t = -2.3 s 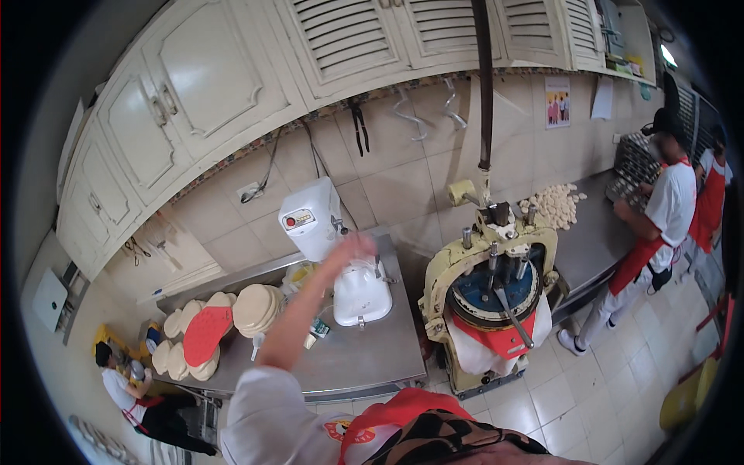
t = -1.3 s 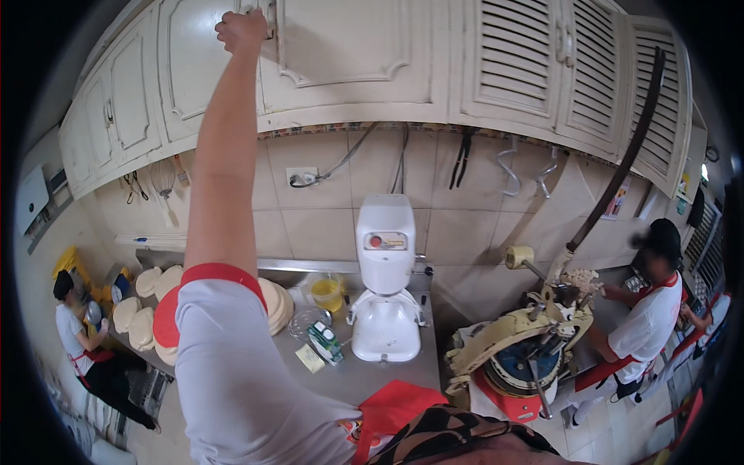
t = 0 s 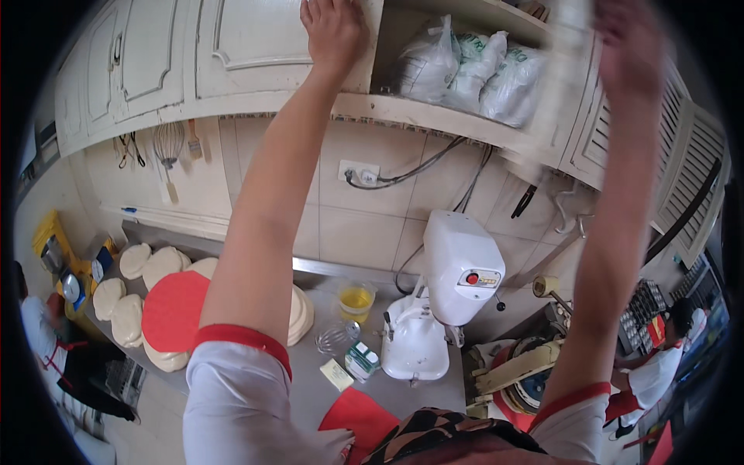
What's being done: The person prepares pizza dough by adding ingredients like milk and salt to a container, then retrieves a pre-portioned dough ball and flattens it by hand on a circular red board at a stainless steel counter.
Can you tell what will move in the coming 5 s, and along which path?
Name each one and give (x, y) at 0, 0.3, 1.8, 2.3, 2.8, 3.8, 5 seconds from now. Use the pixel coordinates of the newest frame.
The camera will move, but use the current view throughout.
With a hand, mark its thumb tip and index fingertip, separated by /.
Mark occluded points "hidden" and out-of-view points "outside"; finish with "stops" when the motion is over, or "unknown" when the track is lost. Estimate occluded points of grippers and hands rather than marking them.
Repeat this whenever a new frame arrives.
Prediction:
cream cabinet door: (560, 76) hidden hidden hidden (441, 83) hidden hidden
white plastic bag with green print: (428, 64) (428, 64) (450, 89) (260, 361) outside (128, 456) (79, 292)
left hand: (362, 1)/outside (382, 4)/outside outside/(426, 6) (233, 374)/(230, 365) outside (115, 454)/(120, 456) (75, 282)/(75, 288)

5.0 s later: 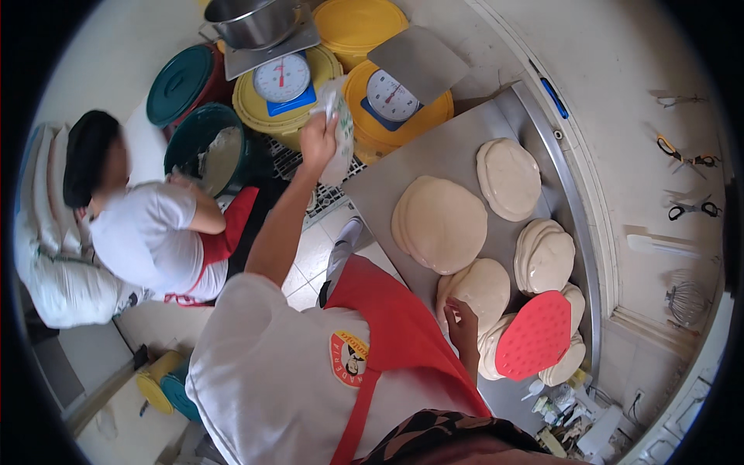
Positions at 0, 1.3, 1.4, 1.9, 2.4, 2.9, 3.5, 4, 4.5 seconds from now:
white plastic bag with green print: (334, 131) (352, 78) stops
stick of butter: (539, 403) (539, 403) (539, 403) (539, 403) (539, 403) (539, 403) (530, 404) (499, 412) (364, 415)
green milk carton: (546, 409) (546, 409) (546, 409) (546, 409) (546, 409) (546, 409) (546, 409) (540, 413) (501, 418)
left hand: (335, 116)/(327, 126) (471, 224)/(475, 209) (486, 251)/(492, 239) (483, 391)/(487, 388) (492, 408)/(491, 405) (523, 406)/(530, 401) (518, 400)/(528, 394) (489, 410)/(485, 401) (368, 407)/(353, 408)
right hand: (447, 308)/(450, 300) (355, 379)/(358, 381) (353, 384)/(355, 385) (367, 400)/(366, 396) (382, 430)/(379, 428) (475, 441)/(473, 438) (544, 421)/(555, 418) (540, 413)/(547, 412) (502, 417)/(513, 413)

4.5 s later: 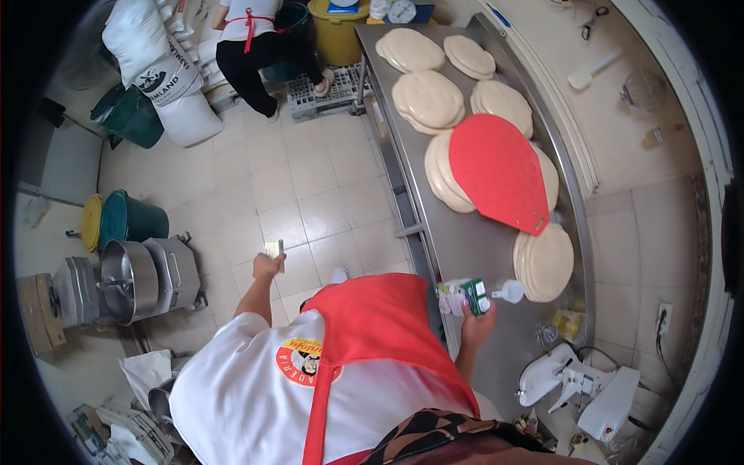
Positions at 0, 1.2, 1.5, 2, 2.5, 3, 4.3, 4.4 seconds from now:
stick of butter: (274, 251) (289, 78) (357, 28) (368, 33) stops
green milk carton: (463, 298) (434, 25) (432, 19) stops
white measuring scoop: (510, 292) (510, 292) (510, 292) (510, 292) (510, 292) (510, 292) outside outside
left hand: (284, 256)/(267, 260) (290, 99)/(276, 107) (354, 48)/(340, 43) (362, 45)/(355, 40) (341, 84)/(337, 77) (360, 116)/(343, 125) (404, 18)/(404, 20) (409, 8)/(409, 10)
right hand: (464, 301)/(481, 299) (432, 22)/(447, 24) (433, 29)/(448, 29) (417, 125)/(426, 130) (409, 214)/(407, 219) (490, 308)/(481, 311) (445, 134)/(442, 138) (445, 135)/(441, 140)

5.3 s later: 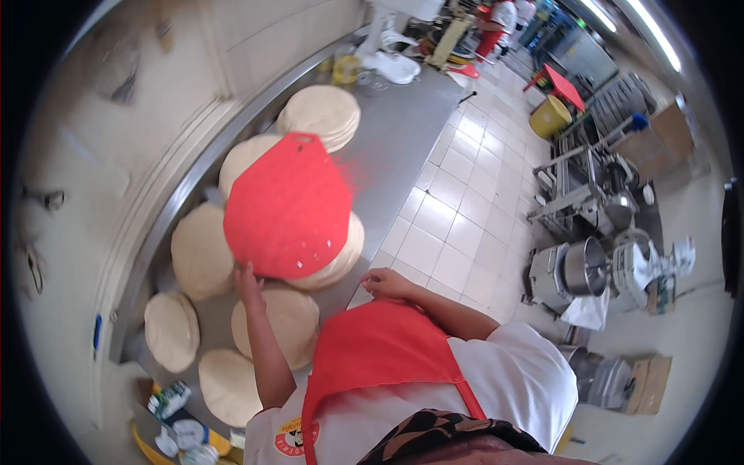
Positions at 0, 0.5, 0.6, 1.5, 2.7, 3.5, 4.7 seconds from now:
round red board: (288, 209) (317, 192) (334, 181) (426, 159) (406, 140) stops
flat dough disc: (321, 112) (321, 112) (321, 112) (322, 113) (333, 103) (405, 139) (404, 131)
left hand: (247, 264)/(242, 267) (274, 238)/(263, 232) (290, 228)/(278, 223) (357, 114)/(350, 108) (351, 101)/(346, 100) (388, 122)/(380, 127) (374, 119)/(362, 124)
right hand: (365, 285)/(362, 283) (452, 235)/(449, 239) (458, 225)/(454, 228) (457, 184)/(455, 185) (406, 154)/(405, 133) (410, 120)/(410, 115) (389, 120)/(381, 110)

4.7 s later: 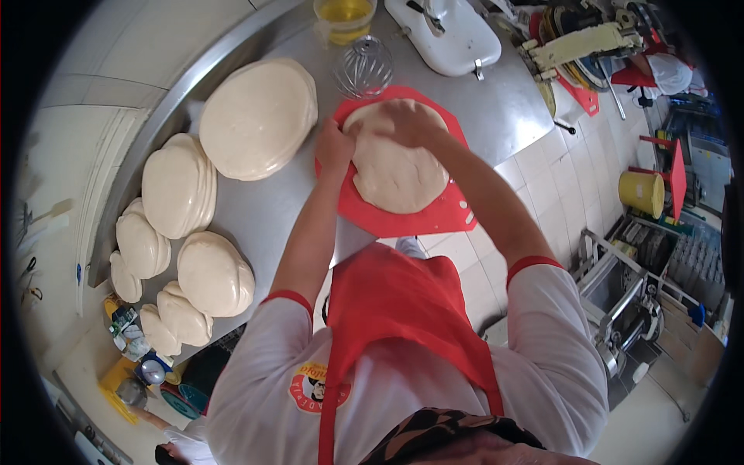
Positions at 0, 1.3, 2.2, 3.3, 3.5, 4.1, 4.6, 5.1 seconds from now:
round red board: (399, 162) (398, 187) (397, 192) (393, 197) (393, 194) (392, 195) (403, 199) (405, 190)
flat dough disc: (396, 157) (407, 181) (406, 188) (409, 195) (407, 194) (408, 193) (411, 207) (413, 199)
left hand: (357, 123)/(336, 123) (379, 129)/(356, 120) (386, 172)/(368, 159) (385, 184)/(356, 173) (388, 153)/(370, 147) (385, 140)/(356, 133) (390, 187)/(371, 170) (404, 140)/(382, 126)
right hand: (375, 135)/(384, 104) (401, 167)/(417, 134) (421, 183)/(436, 156) (417, 188)/(429, 160) (407, 179)/(418, 148) (391, 178)/(392, 142) (429, 198)/(445, 171) (406, 181)/(412, 145)

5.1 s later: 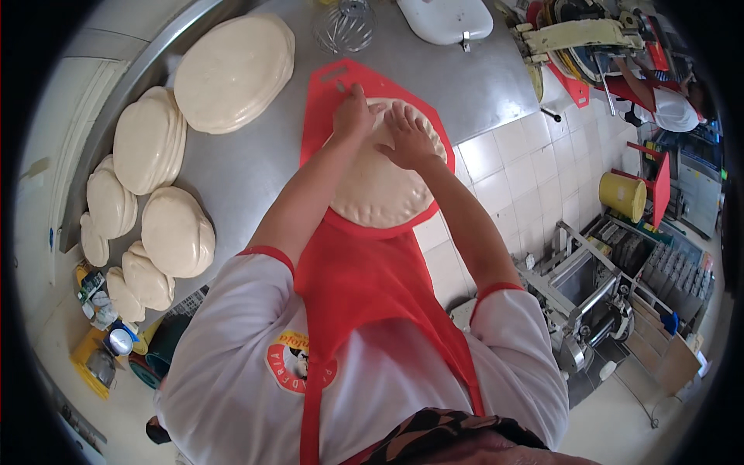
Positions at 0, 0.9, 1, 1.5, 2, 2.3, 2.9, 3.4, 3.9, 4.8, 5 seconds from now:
round red board: (377, 155) (369, 151) (369, 152) (369, 150) (382, 155) (380, 152) (393, 152) (378, 133) (376, 135) (378, 141) (378, 142)
flat dough disc: (384, 164) (370, 161) (370, 161) (368, 160) (377, 159) (374, 159) (383, 149) (374, 126) (376, 128) (371, 134) (370, 137)
left hand: (380, 103)/(359, 88) (372, 139)/(361, 110) (366, 138)/(360, 110) (368, 159)/(362, 129) (383, 147)/(388, 115) (363, 128)/(368, 117) (391, 147)/(402, 123) (395, 187)/(394, 154) (400, 188)/(402, 155) (379, 194)/(392, 189) (380, 193)/(393, 194)
right hand: (378, 144)/(388, 109) (374, 123)/(379, 99) (366, 121)/(370, 93) (383, 145)/(387, 117) (385, 133)/(399, 103) (368, 131)/(381, 100) (400, 160)/(424, 142) (382, 135)/(405, 111) (356, 123)/(361, 78) (373, 156)/(356, 136) (367, 173)/(345, 156)

